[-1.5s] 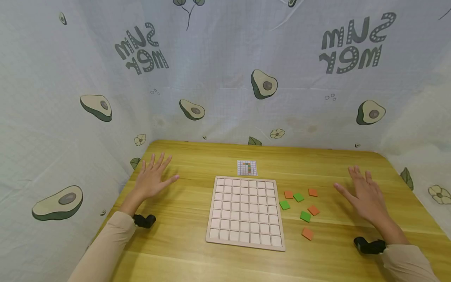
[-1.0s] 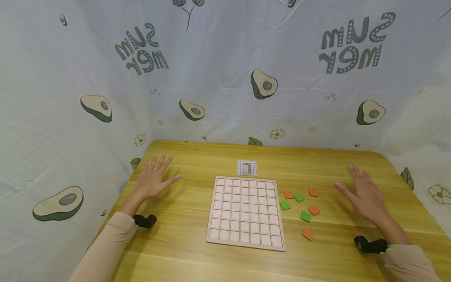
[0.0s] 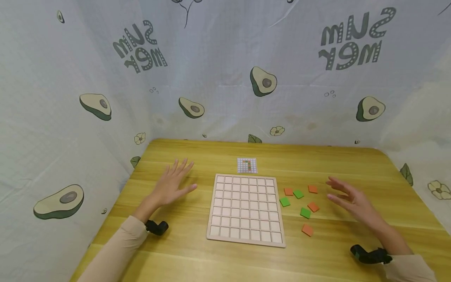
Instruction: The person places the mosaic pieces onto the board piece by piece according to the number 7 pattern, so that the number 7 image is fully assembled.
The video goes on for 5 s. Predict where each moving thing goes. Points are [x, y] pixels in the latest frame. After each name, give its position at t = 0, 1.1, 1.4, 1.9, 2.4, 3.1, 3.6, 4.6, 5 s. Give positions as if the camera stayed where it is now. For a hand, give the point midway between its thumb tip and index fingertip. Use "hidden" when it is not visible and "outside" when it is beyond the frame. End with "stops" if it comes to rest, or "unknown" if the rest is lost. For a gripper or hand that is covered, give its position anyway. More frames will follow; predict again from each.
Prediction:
orange square tile: [313, 207] [313, 207] [313, 207] [313, 207] [314, 208] [311, 203] [303, 191] [267, 182] [256, 181]
left hand: [202, 174] [222, 194] [223, 197] [224, 198] unknown
right hand: [339, 187] [327, 203] [324, 205] [323, 207] [323, 209] [320, 203] [309, 193] [274, 185] [263, 184]

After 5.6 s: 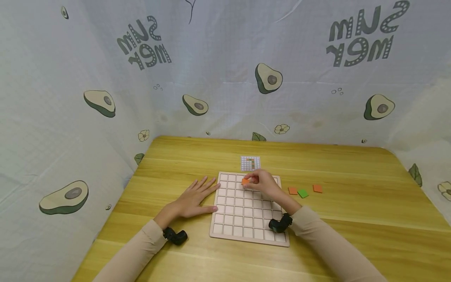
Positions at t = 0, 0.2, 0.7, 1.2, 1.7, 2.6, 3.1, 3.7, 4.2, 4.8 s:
right hand: [252, 184] [249, 185] [247, 187] [247, 187] [247, 187] [275, 176] [293, 187] [302, 197] [301, 201] [301, 203]

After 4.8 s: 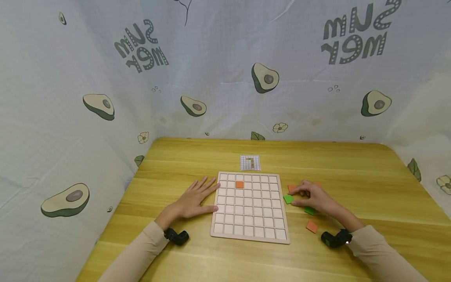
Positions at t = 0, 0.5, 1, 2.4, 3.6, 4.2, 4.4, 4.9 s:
green square tile: [288, 199] [291, 196] [286, 187] [254, 182] [248, 185] stops
right hand: [300, 200] [302, 198] [297, 189] [265, 185] [258, 187] [258, 187] [258, 187] [265, 179]

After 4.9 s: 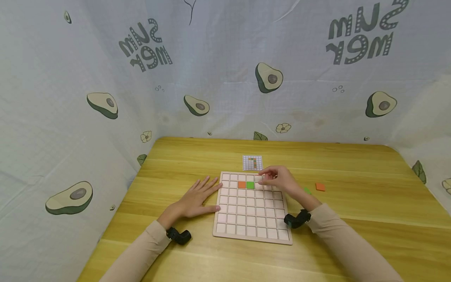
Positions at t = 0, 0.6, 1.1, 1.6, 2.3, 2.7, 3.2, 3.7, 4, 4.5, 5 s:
orange square tile: [320, 186] [320, 186] [320, 186] [320, 186] [321, 187] [321, 186] [321, 184] [317, 176] [307, 173] [289, 172] [270, 177]
right hand: [268, 180] [297, 175] [319, 177] [329, 181] [331, 187] [332, 188] [333, 187] [329, 179] [319, 176] [300, 175] [281, 179]

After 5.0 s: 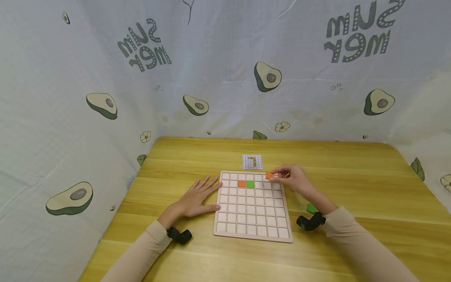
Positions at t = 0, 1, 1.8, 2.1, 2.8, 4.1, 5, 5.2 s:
orange square tile: [270, 175] [259, 183] stops
right hand: [280, 178] [268, 186] [268, 186] [268, 186] [286, 176] [314, 188] stops

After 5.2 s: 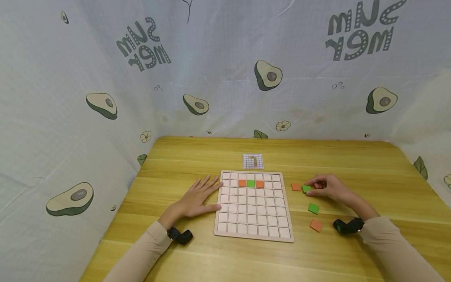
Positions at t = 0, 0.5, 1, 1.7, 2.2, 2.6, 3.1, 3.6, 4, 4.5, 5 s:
green square tile: [307, 189] [303, 185] [290, 184] [269, 187] [261, 189] stops
right hand: [316, 190] [313, 187] [300, 187] [278, 190] [270, 192] [269, 193] [268, 193] [268, 193] [276, 186] [295, 182] [305, 185]

